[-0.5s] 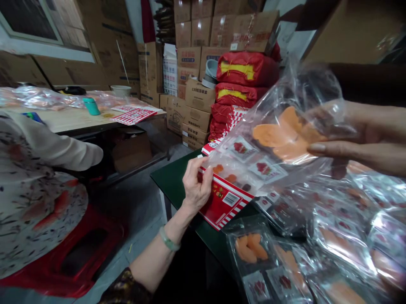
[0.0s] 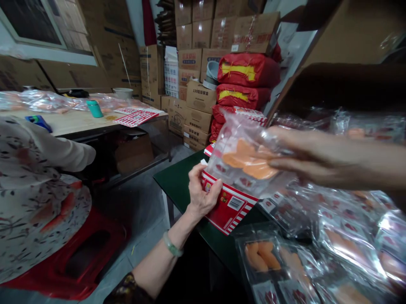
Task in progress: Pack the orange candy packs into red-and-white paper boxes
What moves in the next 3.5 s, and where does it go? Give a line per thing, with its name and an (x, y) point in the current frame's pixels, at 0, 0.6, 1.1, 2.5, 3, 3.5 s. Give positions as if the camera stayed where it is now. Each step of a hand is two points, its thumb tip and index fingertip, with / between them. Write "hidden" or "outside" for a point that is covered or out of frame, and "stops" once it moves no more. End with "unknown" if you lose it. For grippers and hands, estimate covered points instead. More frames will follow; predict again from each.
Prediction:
clear pack of orange candy: (246, 162) (221, 171) hidden (242, 183) hidden hidden
red-and-white paper box: (227, 203) (227, 198) (226, 196) (237, 198) (237, 195) (243, 194)
left hand: (219, 179)/(207, 167) (206, 174)/(199, 162) (205, 175)/(206, 167) (218, 173)/(215, 175) (222, 170)/(224, 167) (235, 170)/(233, 166)
right hand: (255, 148)/(267, 153) (242, 188)/(228, 188) (217, 198)/(210, 184) (273, 186)/(277, 178) (269, 188)/(258, 188) (257, 183)/(255, 177)

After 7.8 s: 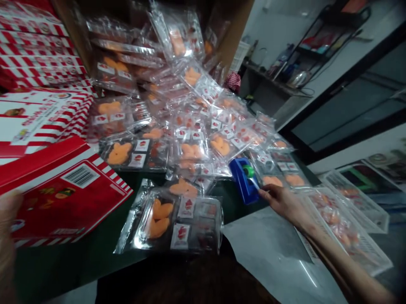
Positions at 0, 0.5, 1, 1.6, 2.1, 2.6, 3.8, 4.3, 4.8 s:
red-and-white paper box: hidden hidden (68, 195) (13, 216) outside outside outside stops
red-and-white paper box: (32, 118) (32, 118) (32, 118) (32, 118) (32, 118) (32, 118) (53, 123) (57, 120) (47, 117)
clear pack of orange candy: (176, 221) (176, 221) (176, 221) (176, 221) (176, 221) (179, 217) (126, 202) stops
right hand: (259, 191)/(261, 194) (266, 194)/(269, 200) (257, 210)/(260, 212) outside/(41, 243) (56, 253)/(88, 249) (193, 227)/(196, 195) (62, 162)/(60, 141) (24, 130)/(59, 114) (1, 144)/(17, 143)

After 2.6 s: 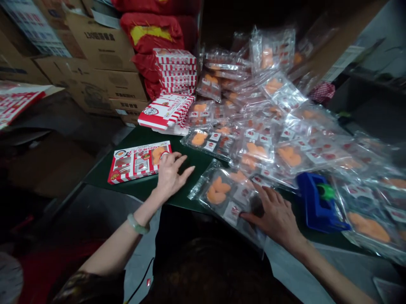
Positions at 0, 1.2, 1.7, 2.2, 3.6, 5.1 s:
red-and-white paper box: (166, 110) (173, 112) (175, 110) (174, 108) (224, 91) (206, 150)
clear pack of orange candy: (231, 200) (202, 168) (202, 168) (202, 168) (202, 168) hidden
left hand: (194, 170)/(188, 160) (166, 124)/(152, 115) (162, 121)/(153, 117) unknown
right hand: (244, 212)/(253, 186) (183, 131)/(184, 120) (168, 112)/(181, 106) (166, 116)/(168, 117) (270, 65)/(268, 73) (196, 146)/(210, 145)

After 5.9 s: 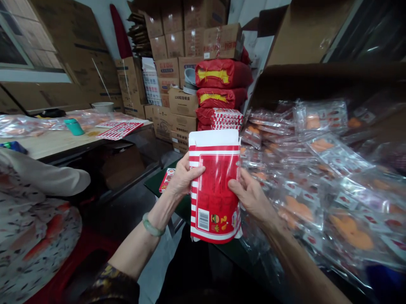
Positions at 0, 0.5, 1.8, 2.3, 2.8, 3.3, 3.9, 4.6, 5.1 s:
red-and-white paper box: (216, 187) (221, 188) (227, 172) (219, 180) (235, 181) (225, 190) (222, 189) (220, 187) (219, 189)
left hand: (206, 169)/(202, 153) (215, 172)/(203, 147) (233, 168)/(219, 155) (187, 170)/(190, 168) (208, 173)/(208, 167) (201, 189)/(197, 176) (201, 171)/(207, 170) (200, 168)/(207, 171) (212, 165)/(211, 167)
right hand: (228, 178)/(226, 167) (230, 185)/(230, 181) (231, 189)/(239, 180) (228, 197)/(229, 188) (239, 202)/(245, 190) (237, 197)/(250, 175) (237, 196)/(242, 179) (248, 187)/(237, 179) (237, 176)/(230, 172)

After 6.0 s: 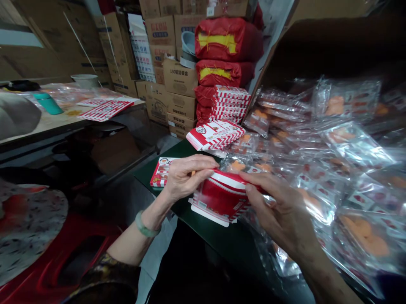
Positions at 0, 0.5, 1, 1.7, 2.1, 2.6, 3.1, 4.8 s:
red-and-white paper box: (222, 195) (222, 195) (220, 191) (217, 191) (215, 190) (222, 188) (218, 183) hidden
left hand: (214, 171)/(220, 169) (212, 176)/(220, 173) (214, 181)/(220, 171) (213, 182)/(221, 174) (215, 186)/(218, 177) (218, 183)/(216, 183) (218, 185)/(217, 184) unknown
right hand: (250, 187)/(238, 178) (249, 187)/(238, 178) (239, 180)/(232, 177) (229, 180)/(236, 185) (230, 182)/(226, 182) (229, 183)/(229, 185) (222, 191)/(228, 187) outside

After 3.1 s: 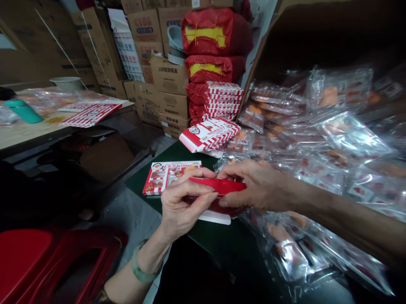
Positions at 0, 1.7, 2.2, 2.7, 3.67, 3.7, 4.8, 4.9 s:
red-and-white paper box: (214, 194) hidden hidden (225, 192) (227, 194) (229, 195) (223, 197) (224, 198)
right hand: (220, 202)/(226, 197) outside outside outside (235, 218)/(233, 222) (236, 222)/(235, 224) (242, 210)/(239, 203) (242, 210)/(239, 204)

